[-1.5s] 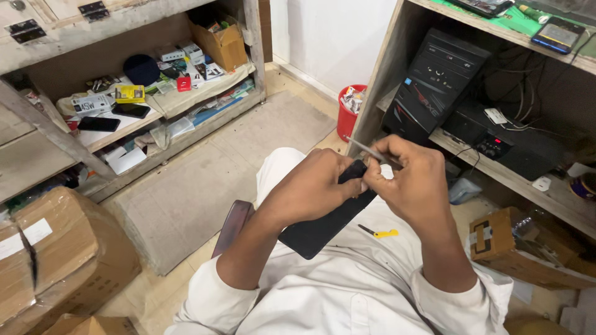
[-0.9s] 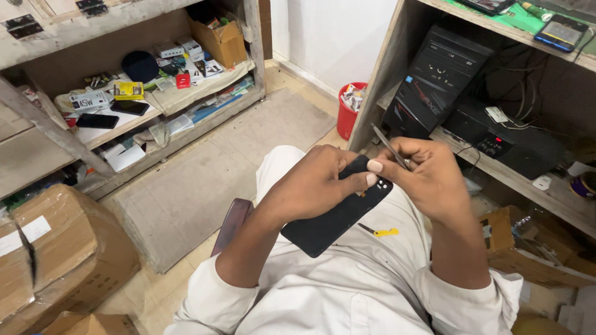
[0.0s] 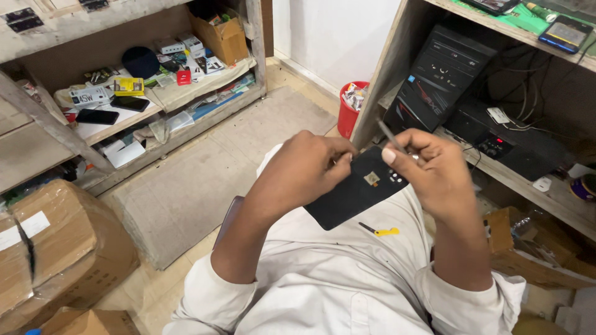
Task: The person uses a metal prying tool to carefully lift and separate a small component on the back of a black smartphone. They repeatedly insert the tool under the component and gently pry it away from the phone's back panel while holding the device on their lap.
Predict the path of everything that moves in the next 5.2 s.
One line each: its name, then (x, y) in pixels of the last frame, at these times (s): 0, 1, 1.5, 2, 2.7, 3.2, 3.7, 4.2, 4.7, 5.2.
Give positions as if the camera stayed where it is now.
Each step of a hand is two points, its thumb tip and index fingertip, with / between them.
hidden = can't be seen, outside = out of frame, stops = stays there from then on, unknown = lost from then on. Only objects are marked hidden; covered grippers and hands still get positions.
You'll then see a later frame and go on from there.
black phone back panel: (356, 188) (353, 189) (354, 191) (356, 203) (333, 236) (310, 226) (294, 229) stops
metal tweezers: (397, 143) (432, 135) (431, 132) (423, 152) (390, 200) (361, 223) (357, 226) (350, 226) (346, 213) (346, 217)
small yellow-handled blade: (381, 231) (381, 231) (381, 231) (381, 231) (381, 231) (381, 231) (381, 231) (381, 231) (372, 239) (370, 239)
left hand: (350, 160)/(354, 154) outside outside (317, 185)/(320, 184) (338, 216)/(343, 221) (316, 208)/(316, 212) (338, 225)/(345, 224) (345, 229)/(355, 236) (331, 223)/(351, 221) (340, 224)/(350, 227)
right hand: (386, 155)/(385, 153) (414, 150)/(414, 153) (416, 148)/(416, 153) (412, 172)/(411, 170) (388, 203)/(380, 198) (359, 227)/(360, 223) (360, 218)/(358, 219) (376, 220)/(369, 222) (373, 242)/(371, 238) (366, 232)/(366, 232)

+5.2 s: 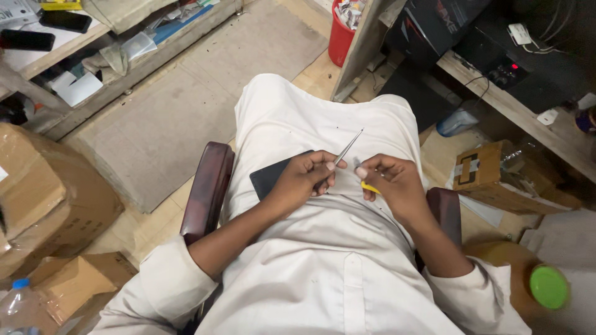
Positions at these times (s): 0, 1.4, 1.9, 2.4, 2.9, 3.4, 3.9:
metal tweezers: (339, 158) (343, 174) (344, 170) (328, 174) (329, 167) (343, 179) (347, 178)
small yellow-handled blade: (369, 185) hidden (357, 164) (365, 169) (372, 174) hidden hidden
left hand: (332, 166)/(343, 169) (343, 187)/(339, 179) (349, 180)/(337, 176) (335, 182)/(324, 185) (332, 165)/(331, 193) (346, 181)/(342, 202) (346, 178)/(336, 207)
right hand: (359, 173)/(359, 173) (356, 175)/(353, 176) (358, 168)/(359, 172) (462, 120)/(458, 125) (375, 175)/(378, 172) (353, 172)/(348, 164) (362, 169)/(356, 171)

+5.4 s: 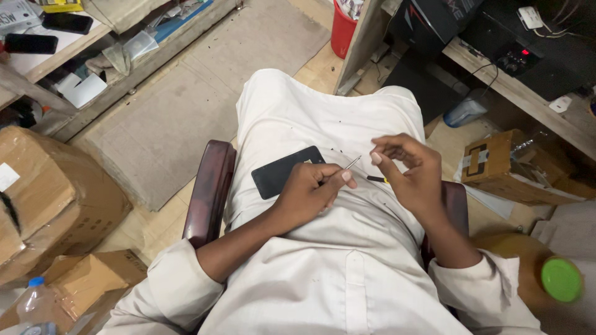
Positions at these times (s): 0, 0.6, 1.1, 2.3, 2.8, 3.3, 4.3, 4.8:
black phone back panel: (288, 172) (288, 172) (288, 172) (288, 172) (296, 173) (322, 156) (330, 177) (330, 182)
metal tweezers: (342, 171) (345, 173) (351, 175) (366, 164) (361, 161) (357, 147) (360, 149) (360, 155)
left hand: (350, 174)/(352, 188) (349, 177)/(352, 178) (351, 182)/(350, 184) (330, 160)/(326, 168) (304, 159)/(301, 152) (320, 140)/(327, 129) (336, 155)/(345, 141) (337, 156)/(346, 143)
right hand: (375, 157)/(375, 144) (364, 164)/(359, 160) (366, 169)/(369, 169) (384, 143)/(375, 147) (350, 165)/(343, 153) (354, 152)/(351, 142) (361, 157)/(351, 143) (366, 161)/(350, 150)

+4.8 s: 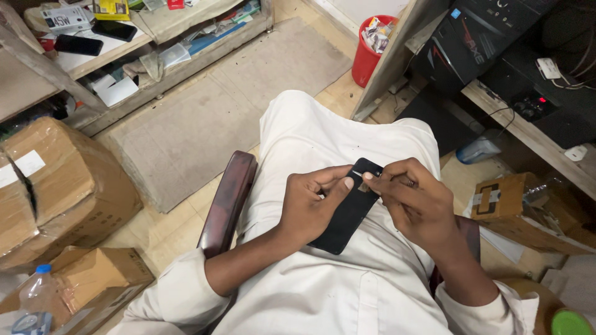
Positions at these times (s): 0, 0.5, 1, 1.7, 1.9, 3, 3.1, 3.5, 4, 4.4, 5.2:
right hand: (379, 188)/(365, 176) (377, 189)/(363, 173) (373, 194)/(365, 173) (375, 190)/(379, 174) (377, 192)/(379, 182) (375, 191)/(367, 178) (373, 192)/(365, 177) (378, 191)/(368, 175) (372, 187)/(369, 171) (379, 187)/(366, 168) (373, 188)/(371, 172)

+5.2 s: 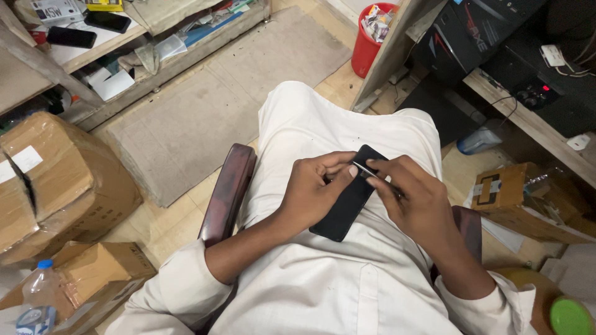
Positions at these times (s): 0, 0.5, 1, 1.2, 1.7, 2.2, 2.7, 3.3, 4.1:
left hand: (355, 169)/(362, 157) (351, 173)/(361, 158) (351, 172)/(361, 157) (351, 172)/(360, 157) (346, 163)/(357, 161) (346, 156)/(353, 164) (343, 157)/(351, 163) (345, 169)/(356, 168) (342, 162)/(349, 170)
right hand: (373, 179)/(371, 164) (378, 181)/(370, 165) (380, 177)/(372, 161) (374, 176)/(376, 168) (372, 178)/(382, 173) (378, 178)/(382, 172) (388, 181)/(390, 174) (394, 179)/(384, 188) (388, 188)/(385, 207)

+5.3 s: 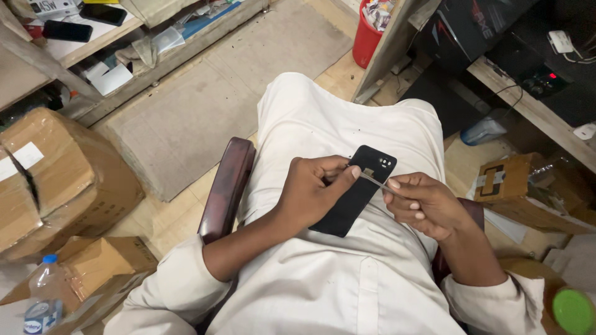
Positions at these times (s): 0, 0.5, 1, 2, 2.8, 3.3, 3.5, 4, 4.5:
left hand: (357, 171)/(357, 178) (346, 156)/(352, 174) (353, 165)/(355, 178) (351, 158)/(348, 175) (356, 168)/(360, 175) (358, 166)/(361, 173) (352, 161)/(354, 175) (361, 174)/(366, 181) (358, 166)/(352, 190)
right hand: (394, 182)/(390, 200) (384, 187)/(384, 187) (388, 177)/(383, 194) (388, 177)/(386, 200) (394, 176)/(382, 191) (389, 178)/(385, 200) (379, 192)/(388, 188) (396, 175)/(387, 190) (386, 183)/(382, 203)

